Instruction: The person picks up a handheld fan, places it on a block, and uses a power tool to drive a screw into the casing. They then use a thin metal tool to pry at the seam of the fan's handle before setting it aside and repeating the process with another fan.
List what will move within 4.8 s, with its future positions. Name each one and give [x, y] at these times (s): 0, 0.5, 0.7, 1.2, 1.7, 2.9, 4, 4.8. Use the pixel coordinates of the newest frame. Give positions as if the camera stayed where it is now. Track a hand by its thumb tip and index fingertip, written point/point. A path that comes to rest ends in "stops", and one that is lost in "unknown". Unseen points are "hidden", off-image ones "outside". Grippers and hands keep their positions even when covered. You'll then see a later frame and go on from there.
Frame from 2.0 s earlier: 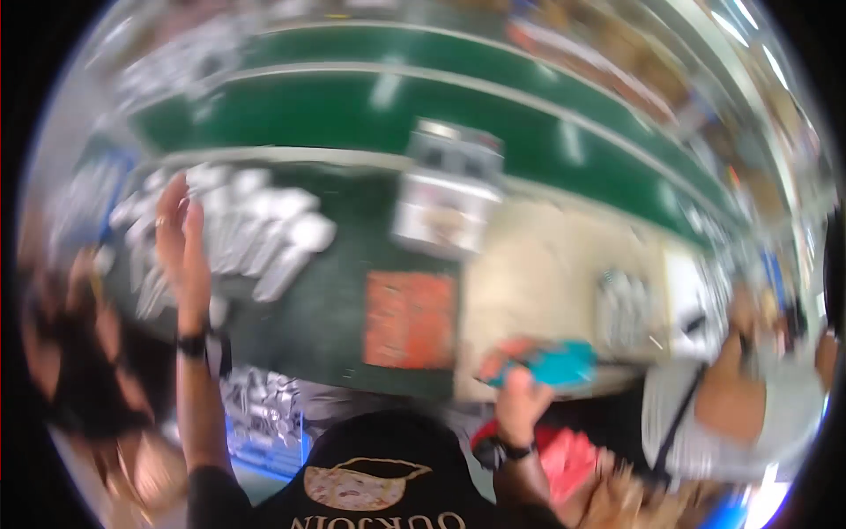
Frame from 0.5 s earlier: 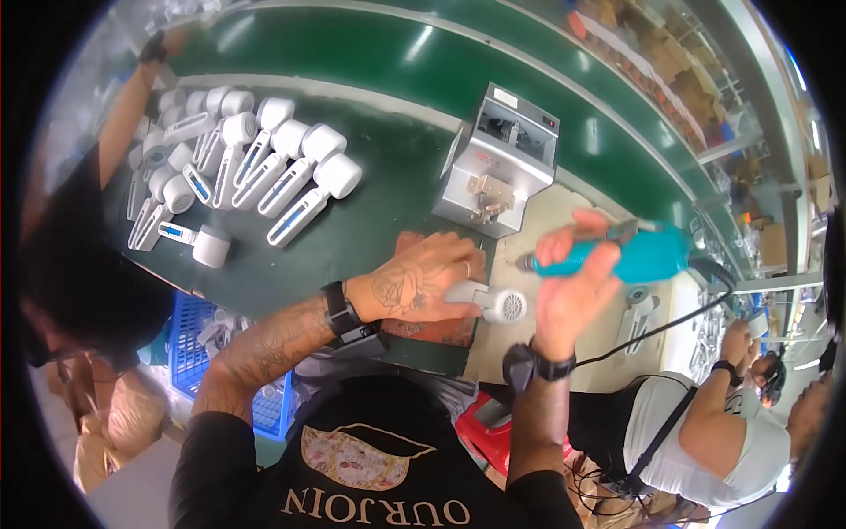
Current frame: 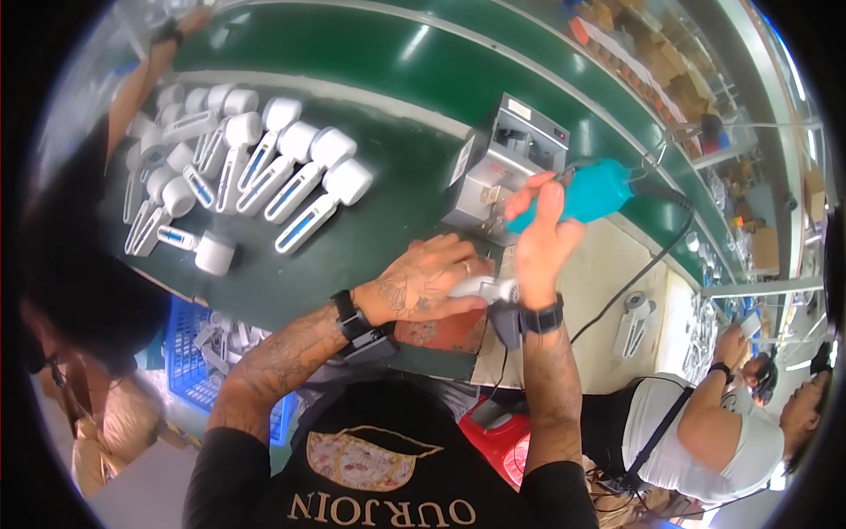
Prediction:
teal electric screwdriver: [575, 198] [586, 271] [579, 268] [595, 231] [586, 241] [606, 329] [589, 347] [587, 352]
white handheld fan: [484, 288] [485, 296] [486, 296] [491, 295] [489, 298] [487, 318] [171, 194] hidden
left hand: [477, 306]/[486, 272] [476, 308]/[484, 272] [478, 307]/[486, 273] [472, 297]/[483, 272] [471, 295]/[485, 272] [466, 324]/[486, 302] [177, 224]/[157, 208] [125, 169]/[105, 174]
right hand: [557, 190]/[538, 188] [568, 260]/[543, 245] [558, 259]/[537, 254] [573, 212]/[550, 207] [563, 221]/[543, 217] [585, 326]/[563, 300] [578, 341]/[562, 327] [576, 359]/[553, 326]

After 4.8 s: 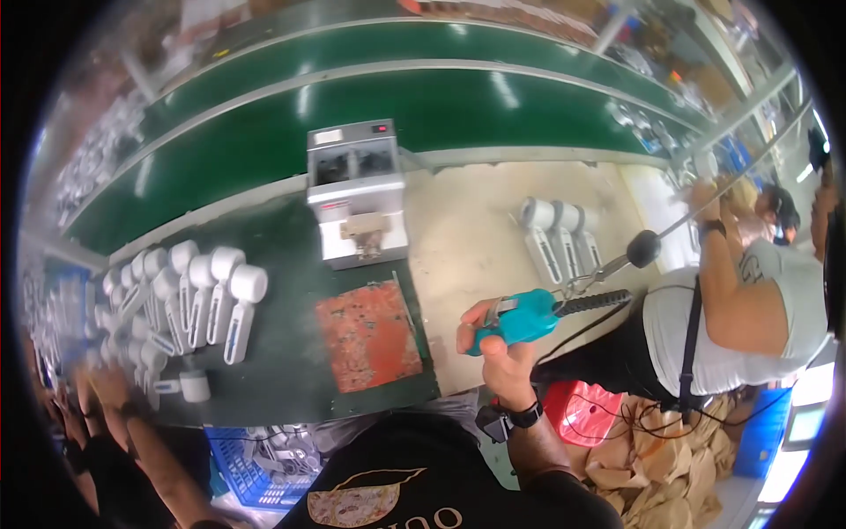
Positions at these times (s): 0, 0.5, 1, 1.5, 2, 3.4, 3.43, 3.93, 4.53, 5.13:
teal electric screwdriver: [516, 321] [571, 352] [586, 348] [570, 343] [572, 335] [495, 318] [497, 316] [502, 302] [500, 289] [515, 311]
white handheld fan: [539, 234] [539, 234] [539, 234] [490, 226] [476, 223] [391, 317] [391, 317] [385, 312] [396, 325] [407, 341]
white handheld fan: [566, 235] [566, 235] [566, 235] [517, 222] [503, 233] stops
white handheld fan: [588, 238] [588, 238] [588, 238] [542, 257] [520, 260] stops
left hand: [113, 351]/[100, 362] [534, 304]/[558, 258] [578, 301]/[596, 262] [537, 297]/[537, 270] [506, 259]/[480, 230] [393, 332]/[390, 294] [394, 331]/[392, 293] [390, 331]/[385, 291] [406, 344]/[397, 310] [420, 348]/[410, 316]
right hand: [492, 341]/[474, 310] [558, 378]/[522, 343] [575, 375]/[541, 343] [559, 370]/[526, 336] [556, 360]/[525, 327] [461, 332]/[455, 296] [461, 328]/[459, 293] [466, 307]/[479, 270] [470, 311]/[500, 271] [496, 319]/[497, 275]

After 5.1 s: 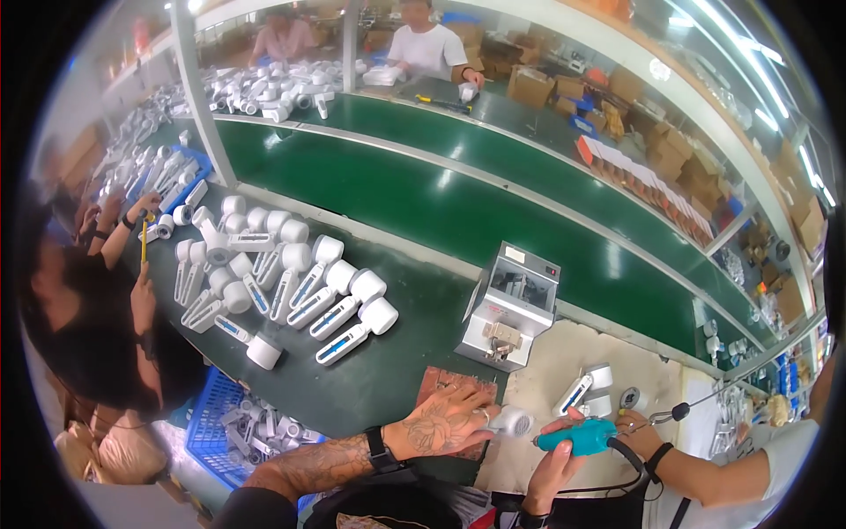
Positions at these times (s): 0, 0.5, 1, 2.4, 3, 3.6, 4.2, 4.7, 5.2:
teal electric screwdriver: [576, 438] [574, 423] [563, 349] [547, 367] [605, 384] [578, 394] [552, 382] stops
white handheld fan: [502, 422] [498, 409] [498, 405] [490, 402] [494, 421] [450, 297] [443, 295] stops
thin metal tool with green handle: hidden hidden hidden hidden hidden hidden hidden [503, 468] [487, 411]
left hand: [488, 434]/[497, 407] [482, 425]/[490, 406] [487, 420]/[494, 394] [484, 416]/[491, 388] [475, 431]/[482, 401] [439, 311]/[444, 301] [432, 317]/[437, 299] [427, 318]/[430, 304] [435, 327]/[434, 302]
right hand: [565, 437]/[574, 408] [610, 446]/[583, 392] [575, 338]/[552, 329] [543, 368]/[529, 368] [605, 373]/[600, 358] [550, 403]/[580, 390] [482, 451]/[494, 435] [504, 482]/[508, 472] [485, 439]/[495, 421]

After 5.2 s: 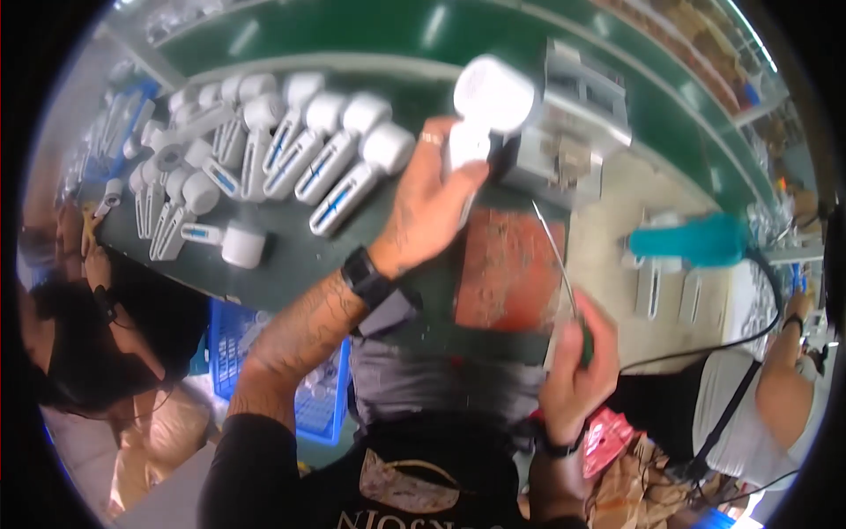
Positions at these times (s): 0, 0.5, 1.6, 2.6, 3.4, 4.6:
teal electric screwdriver: [687, 242] [687, 242] [687, 242] [687, 242] [678, 240] [656, 132]
white handheld fan: [478, 126] [488, 144] [497, 155] [465, 127] [528, 202] [558, 262]
thin metal tool with green handle: [564, 280] [534, 253] [531, 257] [588, 355] hidden hidden
left hand: [477, 164]/[467, 131] [492, 181]/[473, 134] [492, 193]/[487, 140] [471, 159]/[464, 139] [513, 227]/[523, 173] [549, 276]/[558, 249]
right hand: [571, 323]/[579, 294] [543, 288]/[549, 258] [543, 295]/[541, 273] [582, 352]/[591, 327] [649, 239]/[662, 209] [634, 119]/[603, 124]

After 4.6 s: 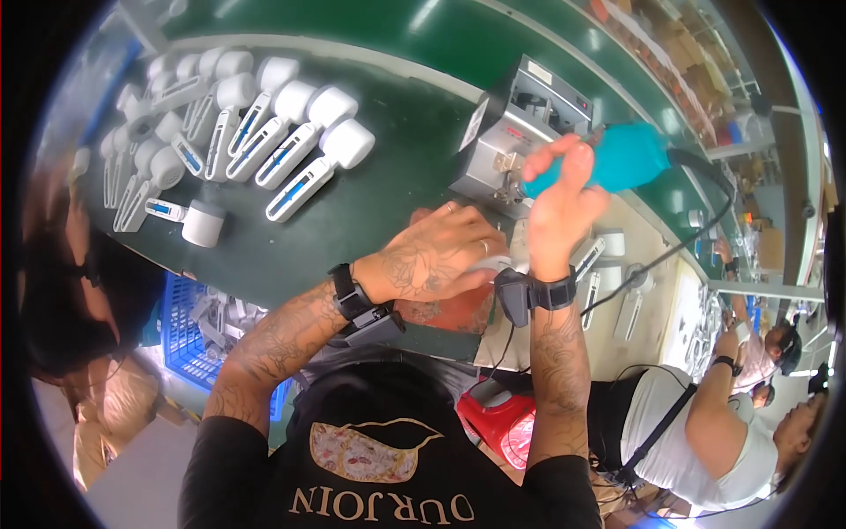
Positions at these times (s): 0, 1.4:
teal electric screwdriver: [601, 163] [602, 287]
right hand: [585, 145]/[556, 144] [577, 280]/[555, 267]

